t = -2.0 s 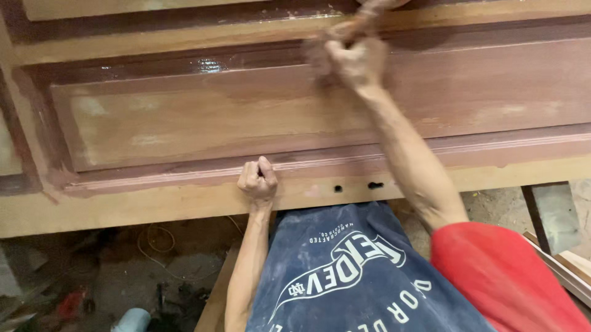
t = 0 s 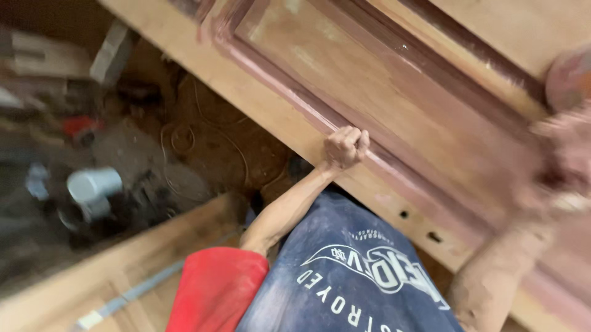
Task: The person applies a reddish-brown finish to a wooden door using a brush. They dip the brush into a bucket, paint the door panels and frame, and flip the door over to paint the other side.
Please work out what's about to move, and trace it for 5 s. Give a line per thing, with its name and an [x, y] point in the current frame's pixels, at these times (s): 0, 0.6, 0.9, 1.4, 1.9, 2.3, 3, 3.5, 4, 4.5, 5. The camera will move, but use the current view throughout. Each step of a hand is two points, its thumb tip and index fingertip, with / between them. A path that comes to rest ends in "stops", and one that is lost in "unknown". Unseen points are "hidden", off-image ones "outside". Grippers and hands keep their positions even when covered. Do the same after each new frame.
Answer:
paintbrush with orange handle: hidden [382, 117] [544, 247] [315, 63] [379, 47] [390, 45] [269, 12] [507, 222] [432, 101] outside [376, 25]
left hand: [362, 129]/[354, 142] [284, 90]/[278, 104] [286, 87]/[281, 101] [250, 62]/[251, 72] [249, 61]/[250, 74] [252, 58]/[253, 66] [247, 66]/[252, 68] [244, 56]/[250, 71] [328, 119]/[320, 130] [328, 118]/[325, 124] [282, 83]/[279, 96]

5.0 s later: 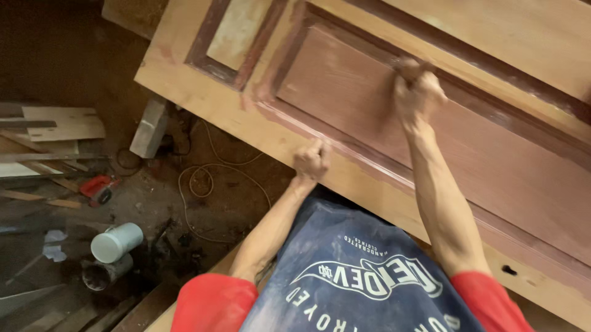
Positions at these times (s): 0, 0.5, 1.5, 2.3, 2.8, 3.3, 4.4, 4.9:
paintbrush with orange handle: [409, 74] [264, 96] [516, 122] [354, 130] outside [574, 214] outside outside
left hand: [326, 141]/[323, 152] [244, 113]/[248, 123] [252, 113]/[251, 126] [254, 134]/[259, 147] [402, 175]/[393, 190] [487, 197]/[471, 209] outside outside/[585, 287]
right hand: [408, 73]/[411, 68] [263, 110]/[256, 95] [512, 101]/[513, 111] [348, 131]/[354, 134] outside [573, 215]/[578, 217] outside outside

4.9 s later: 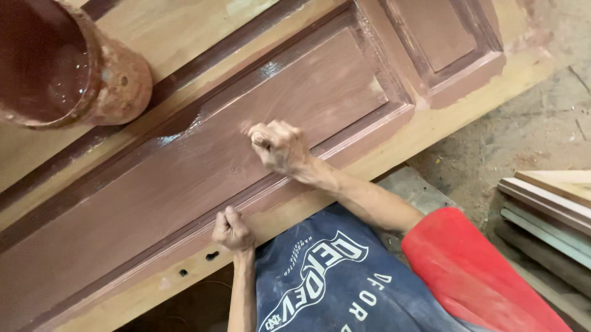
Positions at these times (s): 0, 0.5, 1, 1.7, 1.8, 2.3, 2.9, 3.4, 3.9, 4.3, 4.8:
paintbrush with orange handle: [260, 138] [395, 49] [141, 163] [263, 68] [232, 85] [170, 94] [168, 98] outside [30, 267] [29, 239] [81, 96]
paint bucket with stirring stick: [66, 66] [66, 66] [66, 66] [66, 66] [60, 62] [89, 61] [16, 94] [51, 225] [54, 250] [45, 259] [54, 260]
left hand: [228, 209]/[238, 219] [259, 183]/[259, 195] [223, 219]/[231, 227] [67, 150]/[69, 150] [28, 113]/outside outside/[7, 35] outside outside outside outside [109, 292]/[120, 293]
right hand: [261, 127]/[267, 127] [396, 45]/[398, 47] [145, 158]/[147, 151] [260, 58]/[261, 54] [224, 74]/[227, 69] [162, 80]/[174, 77] [164, 87]/[171, 78] outside [32, 276]/[33, 269] [20, 247]/[30, 236] [67, 99]/[74, 97]

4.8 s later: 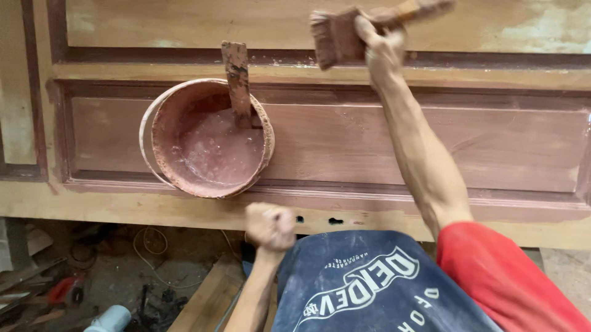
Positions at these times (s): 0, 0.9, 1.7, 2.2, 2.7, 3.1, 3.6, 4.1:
paintbrush with orange handle: [369, 28] [498, 55] outside [368, 34] [573, 35] [302, 28] [340, 36] [309, 50]
paint bucket with stirring stick: [212, 138] [212, 138] [212, 138] [212, 138] [212, 138] [214, 142] [231, 148] [219, 146]
left hand: [283, 210]/[285, 215] [404, 153]/[399, 163] [397, 142]/[397, 154] [380, 147]/[383, 157] [299, 187]/[301, 194] [168, 175]/[143, 181] [157, 148]/[154, 143] [154, 147]/[152, 140]
right hand: [359, 23]/[360, 24] [499, 41]/[493, 37] outside [376, 37]/[378, 34] [552, 31]/[559, 26] [295, 25]/[298, 24] [327, 39]/[332, 37] [308, 43]/[315, 22]

